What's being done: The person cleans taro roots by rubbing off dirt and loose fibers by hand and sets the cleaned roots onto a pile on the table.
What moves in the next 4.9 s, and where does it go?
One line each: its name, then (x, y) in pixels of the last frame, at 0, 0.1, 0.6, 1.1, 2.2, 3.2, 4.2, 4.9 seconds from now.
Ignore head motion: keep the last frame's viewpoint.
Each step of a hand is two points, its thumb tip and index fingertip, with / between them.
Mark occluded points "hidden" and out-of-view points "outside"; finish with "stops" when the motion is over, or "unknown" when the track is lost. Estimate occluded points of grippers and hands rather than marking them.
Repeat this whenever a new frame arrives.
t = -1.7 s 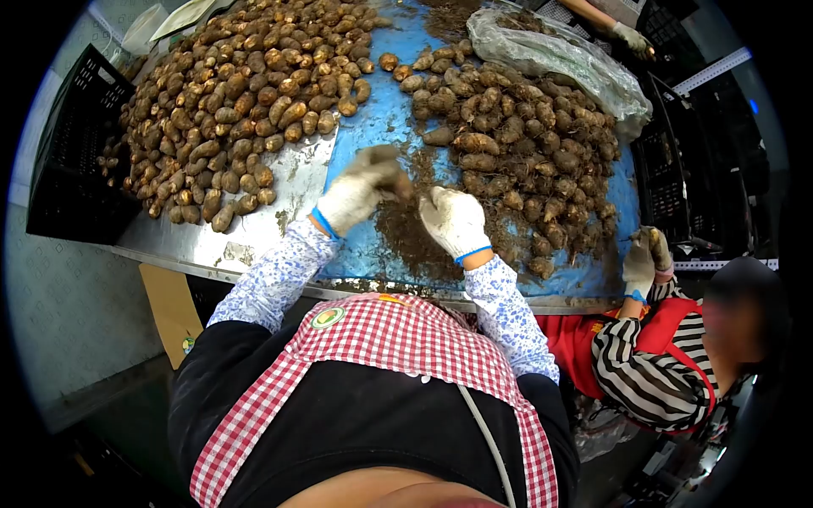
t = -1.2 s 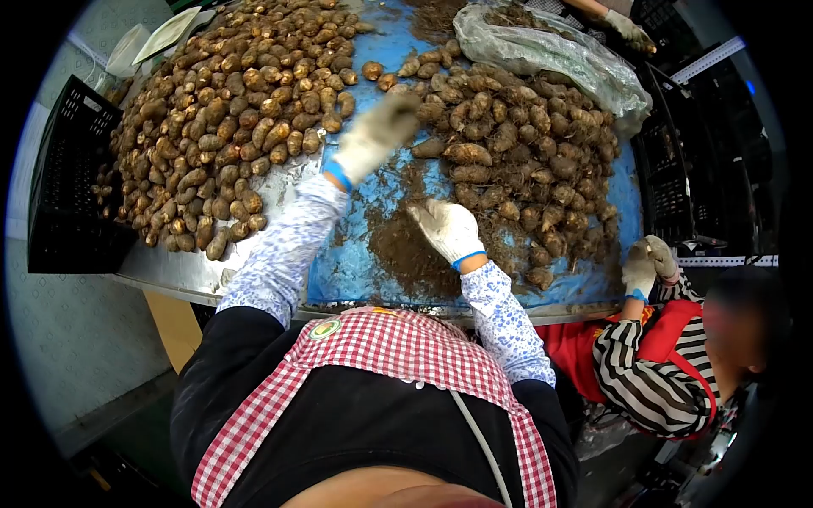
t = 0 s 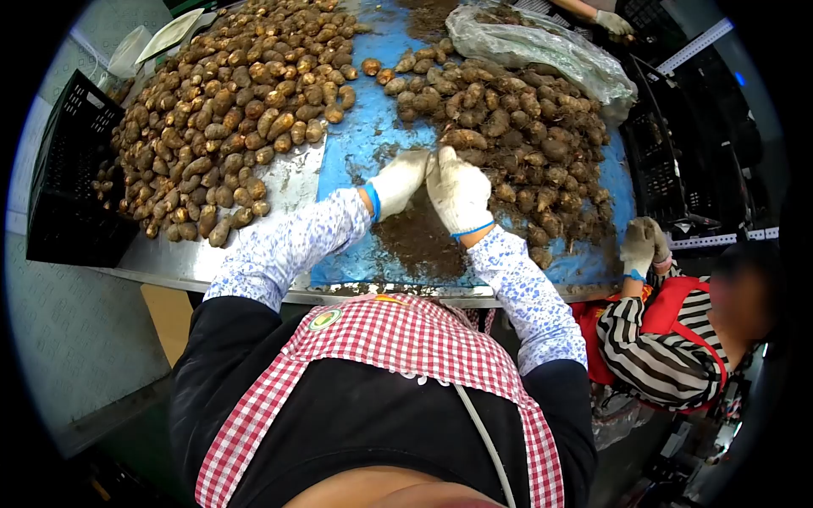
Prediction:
left hand: (428, 175)/(426, 158) (431, 159)/(426, 154) (413, 160)/(423, 157) (419, 159)/(433, 152) (417, 178)/(433, 164) (410, 174)/(436, 170) (448, 214)/(441, 156) (407, 188)/(420, 173)
right hand: (433, 155)/(444, 162) (444, 158)/(440, 165) (444, 176)/(444, 175) (453, 204)/(460, 203) (455, 191)/(455, 191) (455, 202)/(466, 207) (444, 204)/(445, 193) (445, 227)/(451, 225)

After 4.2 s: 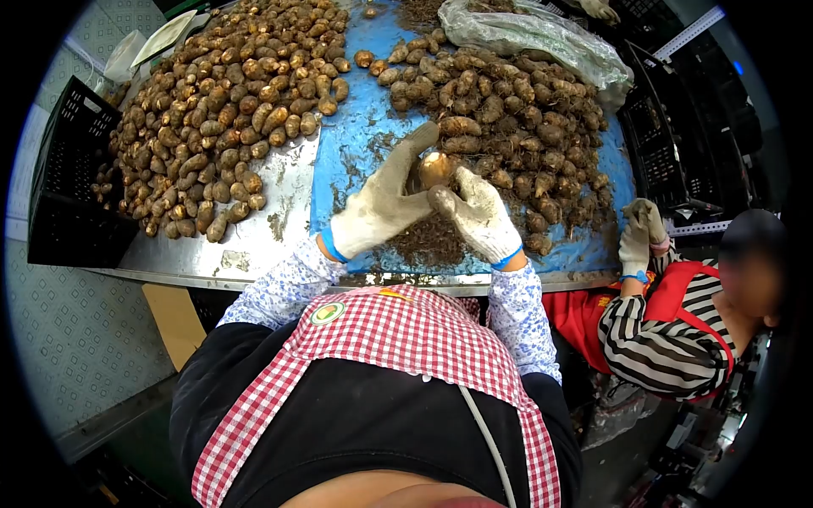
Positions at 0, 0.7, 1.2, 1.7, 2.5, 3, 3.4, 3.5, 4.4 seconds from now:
large oval taro root with a pale tip: (434, 170) (422, 169) (423, 175) (420, 166) (423, 169) (410, 164) (287, 54) (250, 25) hidden
left hand: (440, 198)/(432, 140) (398, 174)/(411, 158) (414, 175)/(425, 152) (400, 178)/(414, 155) (408, 164)/(417, 154) (388, 154)/(411, 154) (298, 74)/(303, 63) (241, 40)/(273, 27) (334, 45)/(328, 30)
right hand: (436, 188)/(437, 178) (438, 212)/(444, 211) (439, 187)/(450, 157) (451, 181)/(460, 158) (427, 174)/(430, 181) (408, 178)/(428, 174) (425, 176)/(429, 172) (423, 174)/(426, 169) (421, 146)/(421, 142)

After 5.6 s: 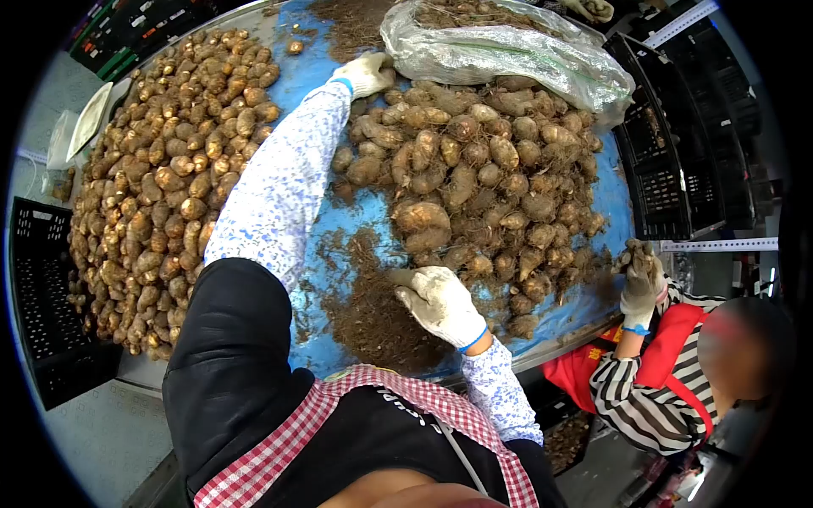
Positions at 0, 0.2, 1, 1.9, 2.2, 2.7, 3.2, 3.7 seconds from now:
oblong brown taro root: hidden hidden hidden (341, 276) (313, 308) (330, 313) hidden hidden
round muddy taro root: hidden (338, 163) (317, 232) stops
left hand: (395, 74)/(390, 62) (384, 111)/(386, 97) (424, 265)/(409, 209) (321, 255)/(340, 235) (289, 277)/(300, 274) (302, 326)/(293, 292) (259, 182)/(259, 160) (377, 212)/(374, 205)
right hand: (402, 292)/(400, 279) (389, 304)/(386, 291) (404, 311)/(402, 289) (346, 300)/(364, 247) (310, 342)/(323, 294) (326, 339)/(330, 304) (342, 313)/(330, 306) (387, 276)/(401, 252)

